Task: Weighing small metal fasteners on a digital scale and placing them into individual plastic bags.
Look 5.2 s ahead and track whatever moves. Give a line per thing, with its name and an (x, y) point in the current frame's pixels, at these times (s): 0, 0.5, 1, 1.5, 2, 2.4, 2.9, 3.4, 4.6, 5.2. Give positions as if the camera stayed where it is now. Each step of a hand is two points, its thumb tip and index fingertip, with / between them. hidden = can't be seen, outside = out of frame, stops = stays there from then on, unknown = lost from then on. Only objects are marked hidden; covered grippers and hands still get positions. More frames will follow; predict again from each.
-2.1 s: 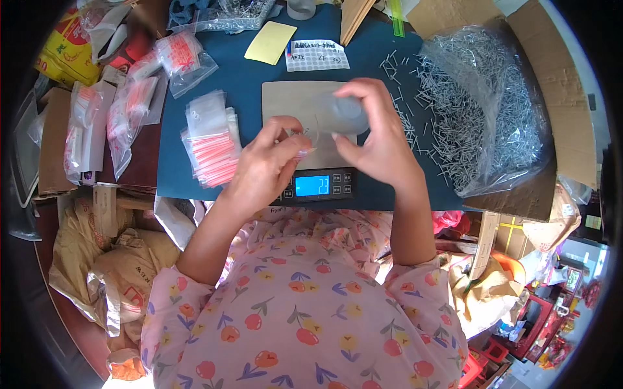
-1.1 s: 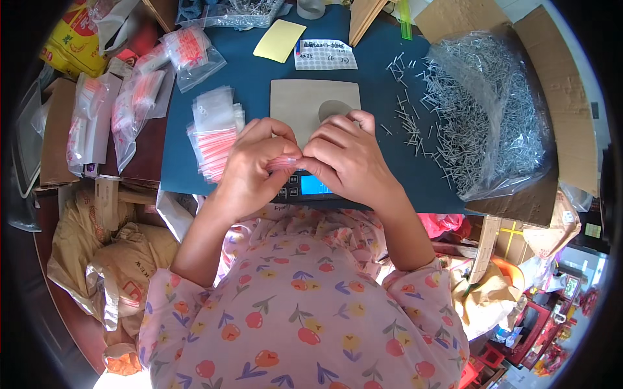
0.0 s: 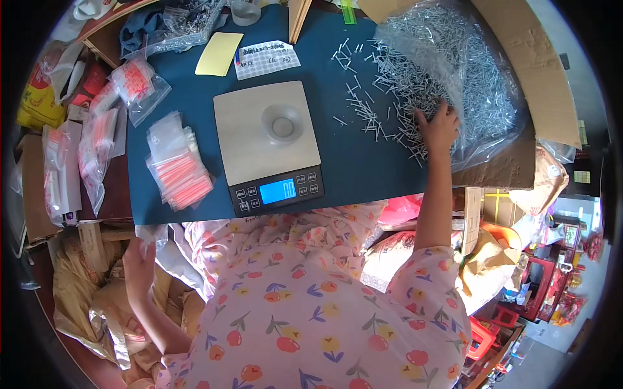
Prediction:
small clear zip bag: hidden hidden hidden hidden hidden hidden (240, 244) (253, 236) (250, 234) (234, 227)
folded bunch of clear zip bags: (178, 227) (175, 232) (172, 235) (191, 227) (224, 248) (221, 248) (227, 230) (236, 226) (221, 249) (203, 242)
handful of silver fasteners: hidden hidden (399, 102) (369, 94) (279, 121) stops
left hand: (153, 244)/(148, 244) (162, 236)/(153, 240) (183, 233)/(186, 228) (204, 220)/(204, 228) (243, 251)/(235, 246) (242, 251)/(236, 249) (244, 228)/(236, 229) (257, 224)/(246, 224) (246, 250)/(232, 249) (226, 241)/(215, 240)
right hand: (418, 109)/(439, 98) (423, 115)/(433, 97) (394, 110)/(397, 93) (366, 99)/(366, 86) (287, 124)/(273, 100) (332, 91)/(330, 79) (280, 170)/(288, 162) (261, 238)/(259, 236) (307, 174)/(308, 169) (359, 101)/(366, 96)

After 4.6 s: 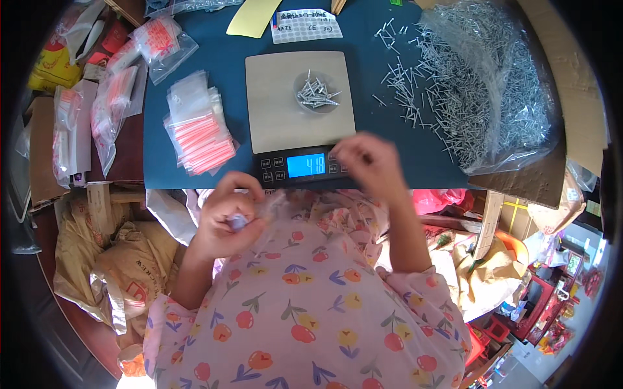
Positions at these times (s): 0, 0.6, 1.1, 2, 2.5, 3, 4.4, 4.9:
small clear zip bag: (272, 209) (255, 199) (242, 197) (231, 172) (227, 170) (225, 167) (262, 114) (303, 127)
folded bunch of clear zip bags: (237, 222) (218, 213) (215, 206) (196, 191) hidden hidden (233, 138) (250, 133)
handful of silver fasteners: (316, 93) (316, 93) (316, 93) (316, 93) (316, 93) (316, 93) (318, 92) (311, 109)
left hand: (265, 226)/(250, 223) (244, 213)/(231, 212) (237, 202)/(232, 200) (221, 181)/(215, 180) (219, 181)/(210, 179) (217, 179)/(210, 177) (254, 131)/(249, 126) (289, 138)/(302, 127)
right hand: (342, 151)/(343, 146) (401, 84)/(409, 81) (363, 72)/(364, 66) (365, 76)/(355, 74) (394, 68)/(388, 51) (392, 81)/(395, 76) (321, 119)/(329, 69) (323, 113)/(303, 85)

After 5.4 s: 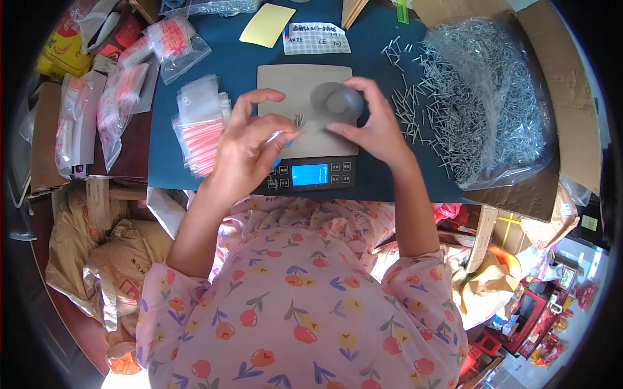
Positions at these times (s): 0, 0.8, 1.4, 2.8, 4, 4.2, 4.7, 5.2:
small clear zip bag: (297, 131) (290, 180) (294, 185) (280, 205) hidden hidden hidden hidden
folded bunch of clear zip bags: (275, 138) (269, 180) (271, 183) (239, 199) hidden hidden hidden (225, 221)
handful of silver fasteners: (296, 126) hidden hidden (278, 207) hidden hidden hidden hidden
left hand: (283, 135)/(292, 130) (291, 181)/(296, 171) (292, 188)/(292, 179) (270, 197)/(267, 198) (169, 212)/(162, 214) (171, 211)/(164, 214) (205, 217)/(203, 215) (239, 221)/(236, 218)
right hand: (334, 126)/(346, 85) (299, 186)/(319, 179) (293, 196)/(321, 187) (315, 205)/(319, 206) (458, 126)/(476, 127) (458, 127)/(475, 129) (453, 128)/(470, 130) (440, 127)/(457, 126)

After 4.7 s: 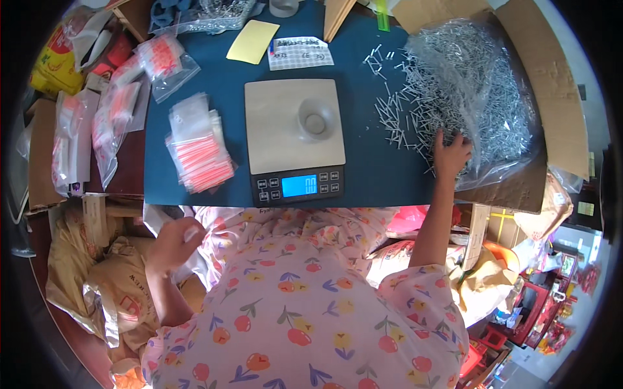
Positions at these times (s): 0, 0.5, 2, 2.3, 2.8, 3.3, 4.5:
folded bunch of clear zip bags: hidden (221, 233) (234, 230) (238, 228) hidden hidden (215, 199)
left hand: (202, 231)/(199, 229) (234, 233)/(231, 230) (247, 229)/(245, 228) (252, 230)/(250, 226) (257, 222)/(254, 216) (200, 192)/(211, 194) (228, 190)/(227, 204)
right hand: (440, 131)/(457, 131) (427, 130)/(444, 129) (445, 153)/(458, 153) (441, 146)/(456, 149) (400, 114)/(420, 108) (418, 86)/(423, 84) (356, 68)/(343, 70)

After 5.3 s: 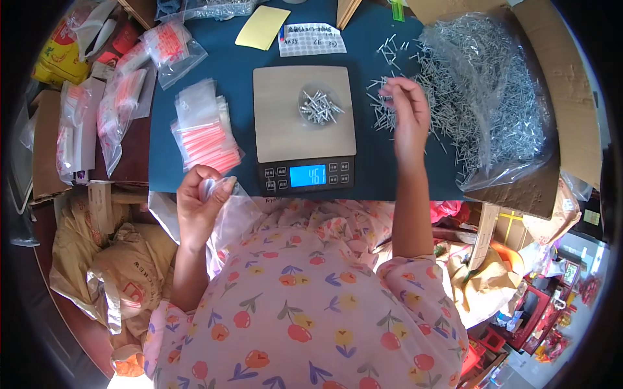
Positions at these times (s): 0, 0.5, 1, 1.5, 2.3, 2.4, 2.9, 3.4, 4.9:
small clear zip bag: (237, 206) (242, 208) (258, 208) (289, 212) (294, 226) (297, 227) (300, 224) (295, 210) (281, 197)
folded bunch of clear zip bags: (207, 189) (214, 190) (231, 191) (263, 194) (272, 232) (273, 232) (265, 233) (267, 224) hidden
left hand: (231, 181)/(221, 180) (244, 186)/(226, 187) (258, 191)/(242, 189) (288, 199)/(278, 192) (296, 245)/(288, 238) (300, 245)/(289, 239) (283, 240)/(279, 236) (288, 226)/(285, 221) (269, 197)/(279, 194)
right hand: (395, 88)/(387, 81) (400, 103)/(407, 95) (373, 95)/(370, 87) (298, 217)/(303, 206) (301, 230)/(305, 230) (303, 230)/(307, 230) (399, 151)/(403, 148) (378, 127)/(383, 109) (284, 174)/(283, 165)

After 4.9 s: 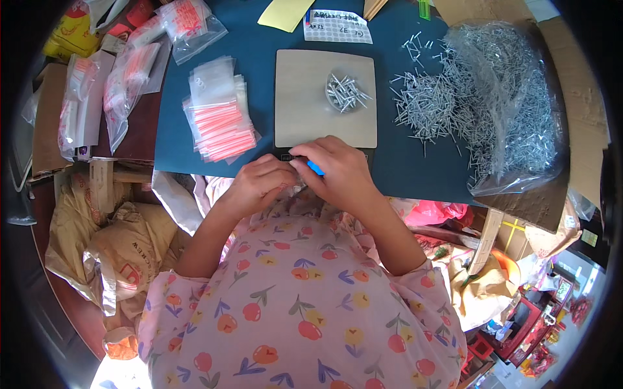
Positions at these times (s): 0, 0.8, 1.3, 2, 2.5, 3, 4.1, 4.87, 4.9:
small translucent plastic cup: (345, 91) (345, 91) (345, 91) (346, 89) (354, 109) (360, 93) (334, 88) stops
small clear zip bag: (295, 185) (296, 180) (318, 136) (269, 123) (328, 118) (327, 105) (280, 148) hidden hidden
folded bunch of clear zip bags: hidden hidden (288, 151) (232, 143) hidden hidden (255, 138) hidden hidden
handful of silver fasteners: (345, 93) (345, 93) (345, 93) (346, 90) (348, 114) hidden hidden hidden hidden
left hand: (281, 184)/(292, 182) (283, 197)/(296, 193) (302, 153)/(306, 151) (259, 135)/(256, 130) (302, 134)/(327, 123) (298, 125)/(318, 116) (275, 140)/(272, 133) (172, 201)/(168, 199) (172, 198)/(167, 196)
right hand: (301, 162)/(301, 152) (310, 176)/(314, 164) (367, 102)/(373, 89) (337, 111)/(362, 74) (361, 127)/(333, 91) (361, 118)/(365, 69) (305, 138)/(319, 137) (416, 102)/(436, 87) (415, 102)/(435, 86)

